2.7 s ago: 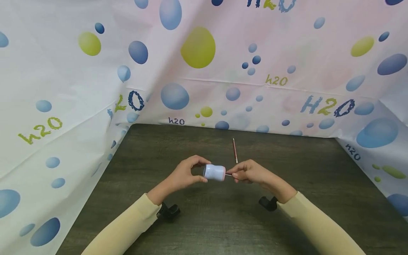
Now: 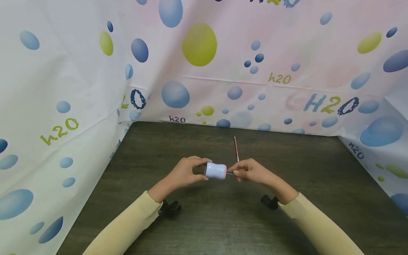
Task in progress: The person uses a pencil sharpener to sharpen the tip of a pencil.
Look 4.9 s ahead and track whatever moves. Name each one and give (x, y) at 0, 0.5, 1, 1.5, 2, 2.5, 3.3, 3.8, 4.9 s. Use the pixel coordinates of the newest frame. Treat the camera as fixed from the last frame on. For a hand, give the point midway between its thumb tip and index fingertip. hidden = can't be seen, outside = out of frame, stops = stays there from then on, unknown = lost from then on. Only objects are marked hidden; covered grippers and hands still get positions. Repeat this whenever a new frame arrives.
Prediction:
light blue pencil sharpener with pink top: (216, 171) (215, 170) (201, 160) (193, 152) (187, 152) (187, 152) (190, 156) stops
black pencil with white eraser: (241, 175) (240, 175) (245, 171) (254, 164) (257, 160) (258, 156) (244, 144) (239, 143) (225, 141)
left hand: (209, 172) (208, 170) (194, 162) (186, 156) (180, 155) (180, 156) (183, 158) stops
right hand: (231, 172) (231, 172) (241, 168) (249, 160) (252, 157) (253, 151) (243, 139) (237, 138) (224, 137)

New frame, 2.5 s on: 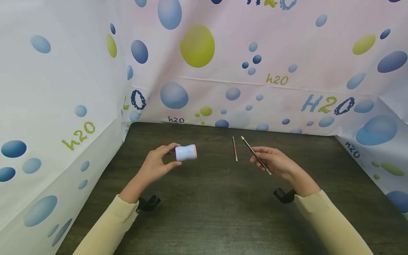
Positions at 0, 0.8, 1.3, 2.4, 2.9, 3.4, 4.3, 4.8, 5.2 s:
light blue pencil sharpener with pink top: (186, 152) (189, 156) (189, 156) (190, 159) stops
black pencil with white eraser: (256, 156) (242, 144) (237, 142) (224, 141) (222, 141) (218, 143) (215, 147) stops
left hand: (179, 156) (182, 158) (182, 158) (183, 161) stops
right hand: (251, 151) (241, 139) (236, 138) (222, 137) (220, 138) (217, 139) (214, 145) (213, 146) (211, 148)

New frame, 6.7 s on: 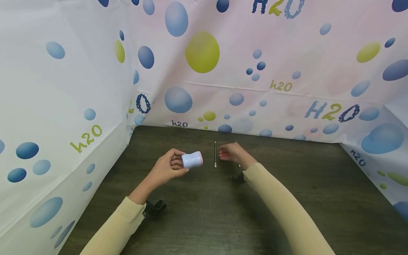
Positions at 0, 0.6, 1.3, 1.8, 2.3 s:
light blue pencil sharpener with pink top: (192, 160) (186, 152) (191, 137) (191, 136) (190, 139)
left hand: (185, 162) (182, 155) (188, 141) (188, 139) (188, 142)
right hand: (220, 147) (238, 154) (268, 150) (275, 162) (263, 176)

